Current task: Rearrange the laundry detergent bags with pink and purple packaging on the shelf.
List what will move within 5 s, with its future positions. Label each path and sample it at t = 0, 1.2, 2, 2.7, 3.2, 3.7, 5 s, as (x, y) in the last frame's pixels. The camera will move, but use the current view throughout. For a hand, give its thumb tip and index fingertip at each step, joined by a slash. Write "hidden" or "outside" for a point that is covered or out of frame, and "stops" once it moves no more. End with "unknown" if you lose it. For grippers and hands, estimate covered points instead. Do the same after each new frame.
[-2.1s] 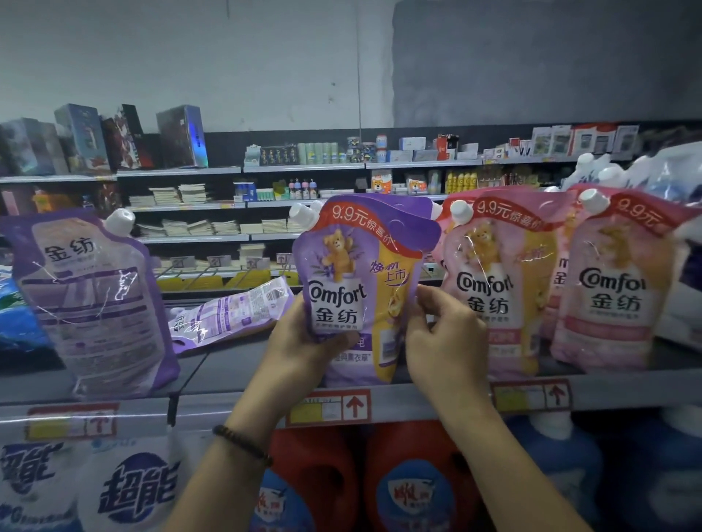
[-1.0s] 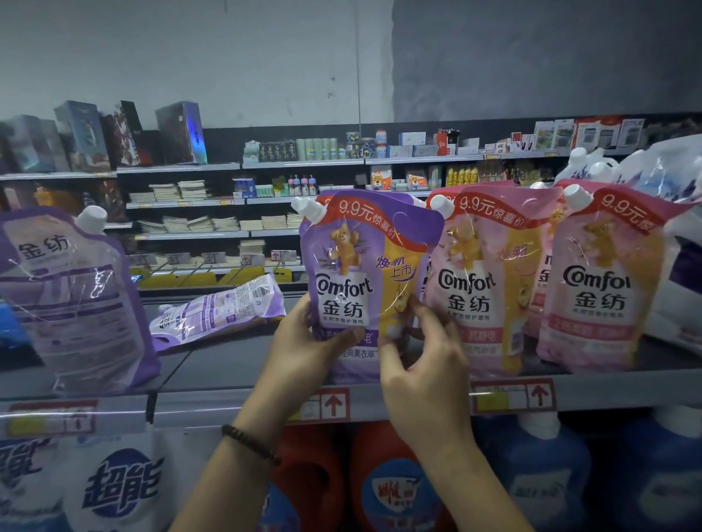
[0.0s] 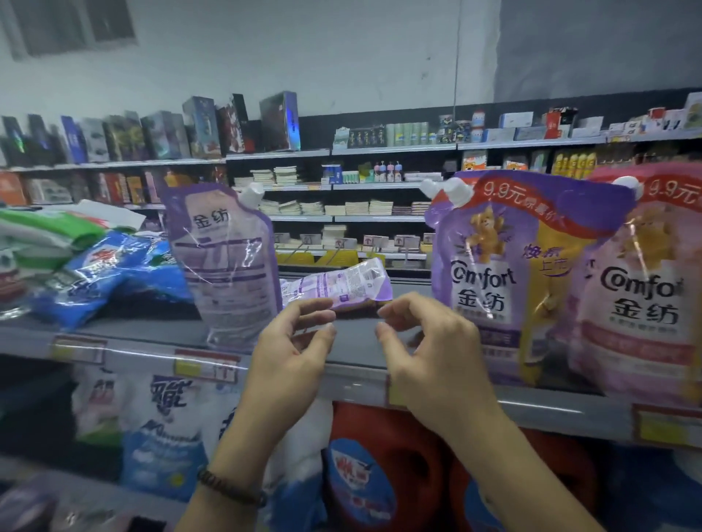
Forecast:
purple Comfort pouch: (338, 286) (340, 275) (338, 277) (344, 255) (351, 237) (360, 242) (368, 247)
left hand: (329, 326)/(335, 305) (343, 309)/(319, 272) (338, 306)/(340, 291) (348, 291)/(326, 271) (354, 279)/(337, 253) (361, 293)/(340, 259) (375, 303)/(344, 264)
right hand: (379, 327)/(384, 323) (329, 303)/(330, 289) (353, 296)/(349, 292) (385, 240)/(381, 259) (397, 228)/(387, 246) (401, 242)/(383, 249) (354, 286)/(378, 273)

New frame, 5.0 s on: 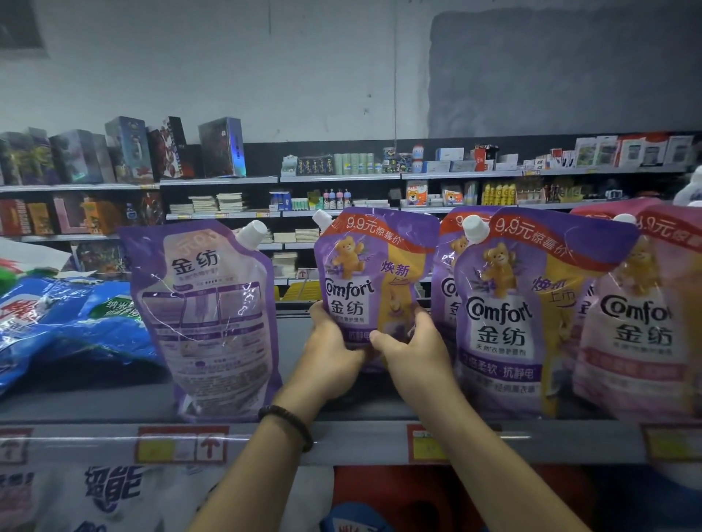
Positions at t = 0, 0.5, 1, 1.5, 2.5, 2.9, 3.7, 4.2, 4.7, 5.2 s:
purple Comfort pouch: (208, 318) (208, 318) (210, 309) (215, 315) (229, 297) (229, 308) (235, 313) (239, 314) (281, 298) (345, 298)
left hand: (382, 345)/(340, 302) (367, 361)/(357, 318) (270, 374)/(215, 337) (276, 388)/(207, 332) (254, 351)/(227, 323) (224, 361)/(220, 318) (210, 338)/(193, 320) (194, 321)/(204, 321) (226, 308)/(240, 310) (292, 298)/(307, 303)
right hand: (362, 328)/(382, 311) (353, 341)/(355, 328) (282, 347)/(282, 323) (247, 342)/(247, 313) (200, 364)/(207, 326) (244, 337)/(224, 321) (263, 286)/(262, 283) (275, 282)/(281, 286) (322, 266)/(330, 276) (402, 272)/(402, 282)

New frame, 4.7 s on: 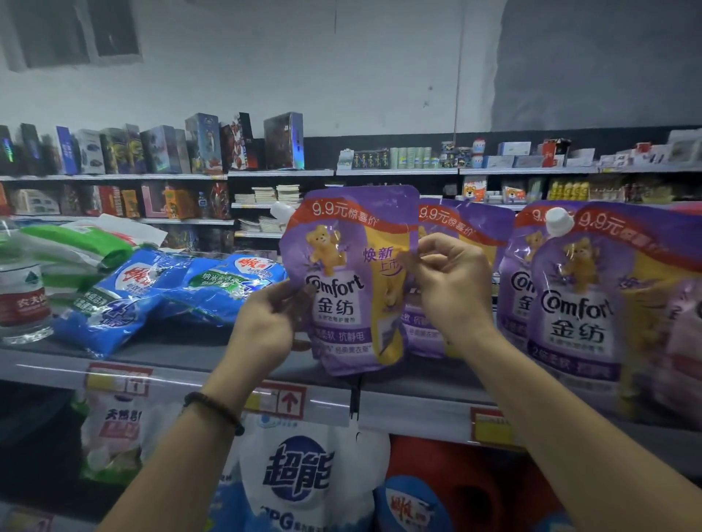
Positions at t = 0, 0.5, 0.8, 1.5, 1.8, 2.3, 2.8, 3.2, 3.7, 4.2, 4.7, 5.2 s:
purple Comfort pouch: (466, 230) (466, 230) (466, 230) (466, 230) (466, 230) (466, 230) (466, 230) (462, 209) (443, 210) (437, 207) (450, 205) (444, 208)
purple Comfort pouch: (353, 280) (414, 283) (439, 294) (445, 297) (452, 298) stops
purple Comfort pouch: (519, 274) (519, 274) (519, 274) (519, 274) (519, 274) (519, 274) (519, 274) (519, 274) (519, 274) (519, 274) (519, 274) (567, 205)
left hand: (309, 284)/(320, 286) (368, 279)/(381, 284) (395, 288)/(408, 290) (432, 381)/(420, 316) (445, 386)/(428, 318) (395, 263)/(399, 273) (399, 175)/(406, 165) (424, 221)/(433, 213) (412, 234)/(433, 222) (406, 234)/(428, 222) (435, 195)/(431, 219) (541, 199)/(536, 209)
right hand: (398, 251)/(404, 260) (476, 261)/(476, 270) (515, 278)/(508, 280) (498, 366)/(503, 329) (498, 371)/(504, 333) (531, 306)/(525, 299) (522, 153)/(527, 167) (475, 193)/(471, 196) (469, 226)/(463, 235) (465, 210)/(456, 226) (482, 210)/(471, 221) (576, 206)/(563, 214)

